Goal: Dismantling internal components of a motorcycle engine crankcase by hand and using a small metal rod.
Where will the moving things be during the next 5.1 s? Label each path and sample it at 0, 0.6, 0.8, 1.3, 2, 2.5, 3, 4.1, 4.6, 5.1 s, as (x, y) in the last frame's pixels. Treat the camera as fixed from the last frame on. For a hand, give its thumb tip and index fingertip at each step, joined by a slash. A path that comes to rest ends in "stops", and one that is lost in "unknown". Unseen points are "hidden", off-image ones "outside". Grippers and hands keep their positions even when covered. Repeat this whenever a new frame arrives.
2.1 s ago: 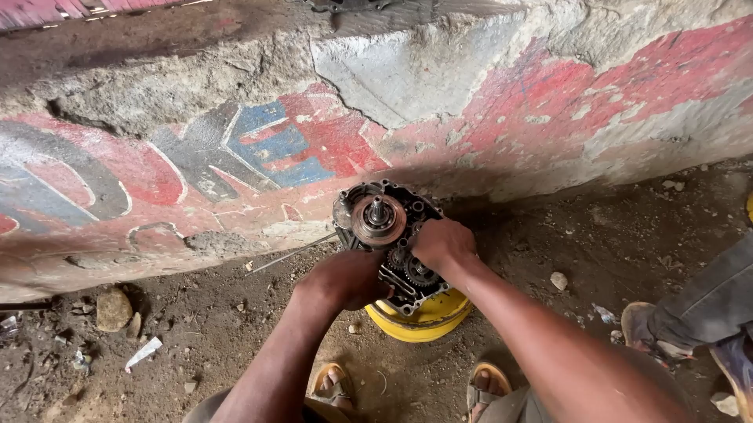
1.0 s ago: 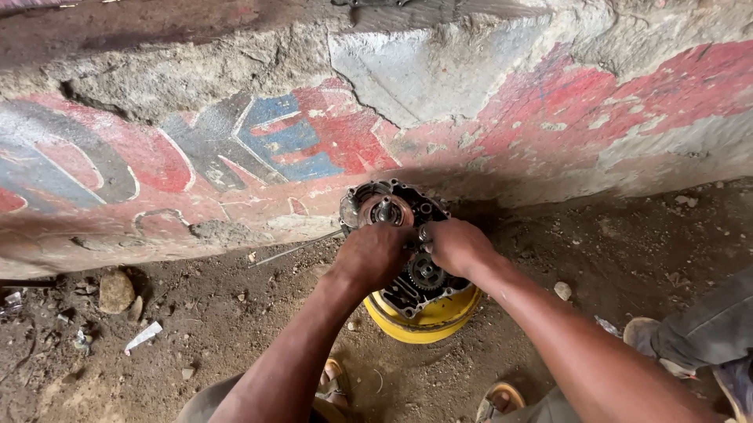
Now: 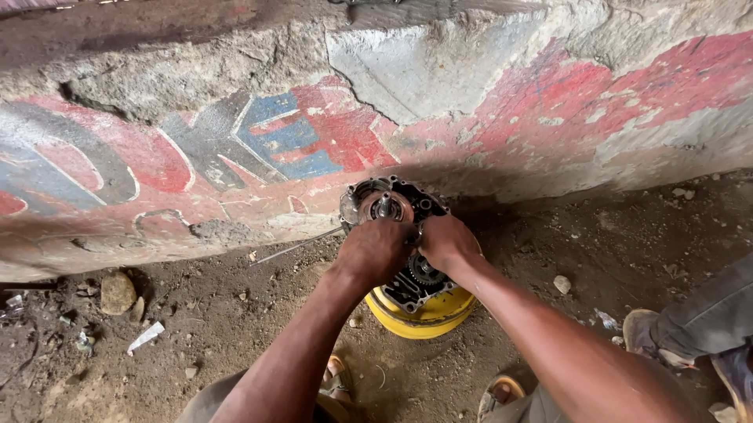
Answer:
left hand: (411, 254)/(414, 251) (413, 255)/(414, 253) (410, 254)/(412, 251) (409, 254)/(409, 252) (408, 255)/(408, 254) (409, 257)/(408, 253) (416, 255)/(411, 249) (411, 255)/(408, 255) (416, 250)/(411, 248) (425, 245)/(419, 247)
right hand: (421, 241)/(427, 252) (419, 235)/(429, 249) (435, 216)/(441, 225) (413, 243)/(426, 243) (420, 247)/(430, 260) (436, 201)/(443, 204) (410, 223)/(419, 210) (421, 218)/(422, 226) (432, 210)/(432, 204) (457, 209)/(450, 197)

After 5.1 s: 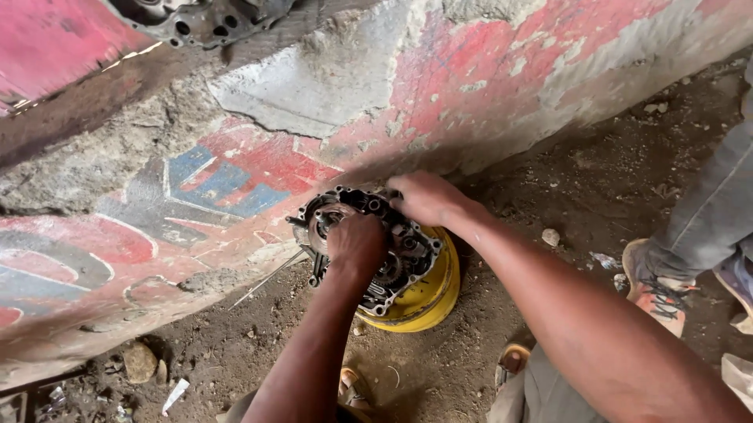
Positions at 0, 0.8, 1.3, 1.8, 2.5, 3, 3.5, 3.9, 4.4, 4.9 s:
left hand: (379, 245)/(377, 249) (376, 238)/(375, 243) (361, 216)/(361, 217) (360, 212)/(361, 234) (365, 208)/(357, 247) stops
right hand: (394, 204)/(389, 193) (393, 221)/(395, 217) (375, 242)/(378, 239) (369, 241)/(382, 258) (378, 240)/(383, 258) (373, 241)/(383, 255) stops

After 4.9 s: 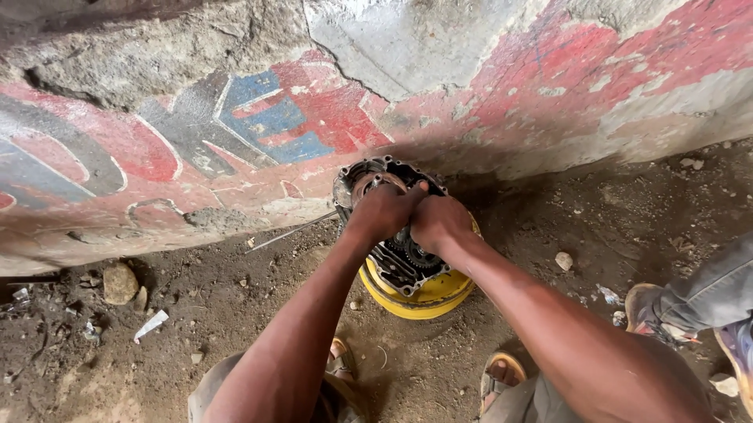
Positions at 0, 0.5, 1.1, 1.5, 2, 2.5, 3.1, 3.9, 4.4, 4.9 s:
small metal rod: hidden hidden hidden hidden hidden hidden hidden (451, 176) (403, 155) (394, 156)
left hand: (425, 185)/(403, 224) (428, 183)/(401, 223) (425, 189)/(401, 226) (426, 188)/(404, 226) (426, 189)/(404, 225) (426, 188)/(405, 224) (431, 192)/(408, 228) (437, 185)/(430, 191) (412, 142)/(418, 143) (404, 147)/(417, 159)
right hand: (412, 221)/(420, 233) (418, 215)/(423, 232) (422, 215)/(425, 230) (419, 220)/(426, 227) (413, 220)/(424, 234) (415, 214)/(428, 233) (417, 214)/(431, 233) (462, 153)/(466, 176) (416, 179)/(418, 197) (442, 235)/(428, 221)

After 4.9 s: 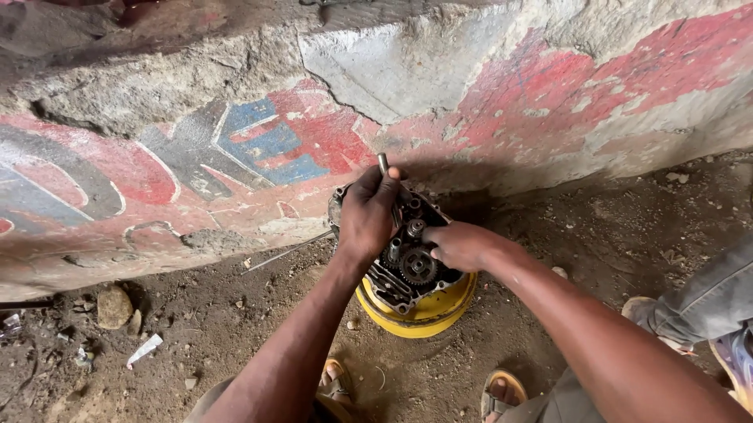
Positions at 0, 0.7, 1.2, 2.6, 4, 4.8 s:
small metal rod: (386, 176) (378, 175) (385, 212) hidden hidden hidden
metal shift fork: hidden (448, 264) (431, 187) (387, 224) (388, 227) (379, 227)
left hand: (395, 168)/(408, 179) (385, 167)/(401, 181) (385, 168)/(409, 185) (395, 181)/(398, 192) (400, 185)/(404, 195) (387, 182)/(393, 194)
right hand: (437, 252)/(422, 238) (455, 280)/(450, 263) (440, 177)/(432, 172) (419, 242)/(419, 242) (417, 251)/(423, 236) (428, 252)/(432, 230)

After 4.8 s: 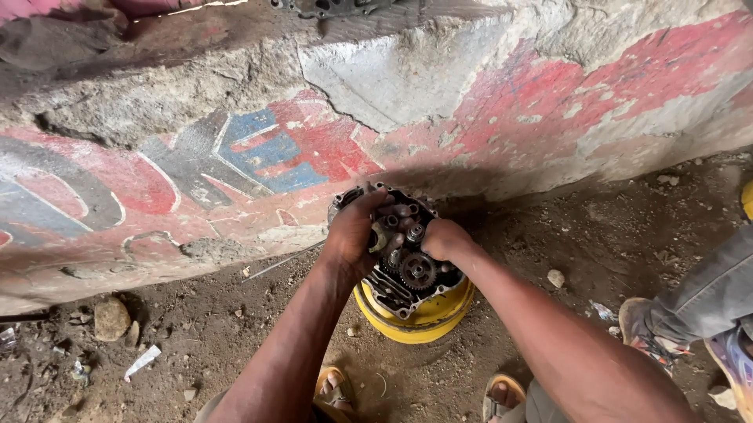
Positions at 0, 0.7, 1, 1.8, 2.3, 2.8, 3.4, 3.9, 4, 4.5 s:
small metal rod: hidden (386, 203) (375, 191) (395, 193) (396, 194) (318, 177) (320, 179) (342, 182) (345, 184) (367, 192)
metal shift fork: (381, 234) (393, 238) (386, 227) (401, 240) (401, 243) (344, 206) (346, 211) (361, 216) (364, 217) (380, 229)
grooved cylindrical shift drum: hidden (444, 203) (458, 207) (448, 184) (446, 187) (397, 177) (402, 195) (408, 203) stops
left hand: (388, 190)/(394, 201) (409, 200)/(406, 208) (400, 186)/(397, 194) (433, 201)/(420, 189) (445, 204)/(429, 192) (340, 170)/(338, 171) (343, 173)/(341, 175) (367, 179)/(365, 182) (371, 181)/(368, 183) (393, 191)/(390, 197)
right hand: (428, 259)/(431, 236) (431, 208)/(433, 196) (450, 208)/(446, 199) (465, 172)/(432, 171) (459, 170)/(422, 183) (406, 185)/(409, 171) (418, 196)/(416, 188) (412, 222)/(415, 193) (413, 225)/(416, 195) (436, 225)/(439, 223)

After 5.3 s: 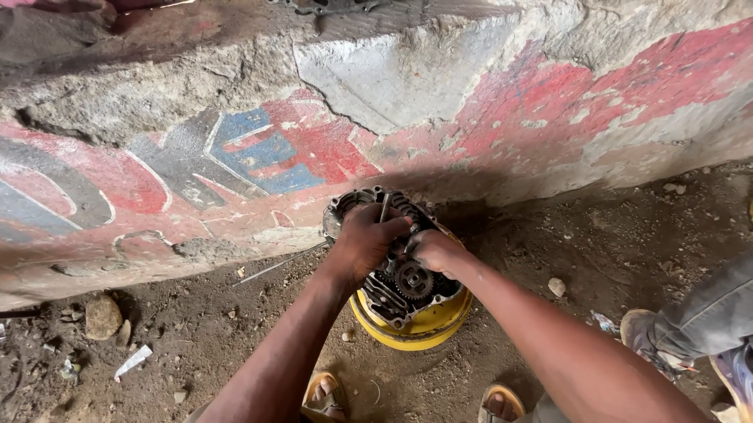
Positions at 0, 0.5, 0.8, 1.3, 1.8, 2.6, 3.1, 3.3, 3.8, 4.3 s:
metal shift fork: hidden hidden hidden (422, 243) (415, 224) hidden hidden hidden hidden hidden
left hand: (412, 222)/(404, 224) (411, 219)/(402, 225) (411, 220)/(404, 225) (406, 219)/(401, 222) (387, 181)/(409, 218) (409, 215)/(408, 219) (403, 198)/(406, 215) (397, 196)/(401, 214) (385, 191)/(401, 211) (385, 191)/(407, 213)
right hand: (402, 257)/(402, 240) (411, 273)/(409, 246) (425, 247)/(439, 239) (422, 236)/(426, 228) (428, 212)/(419, 200) (387, 250)/(398, 230) (402, 252)/(407, 240) (407, 252)/(410, 244) (421, 247)/(421, 247) (430, 251)/(428, 247)

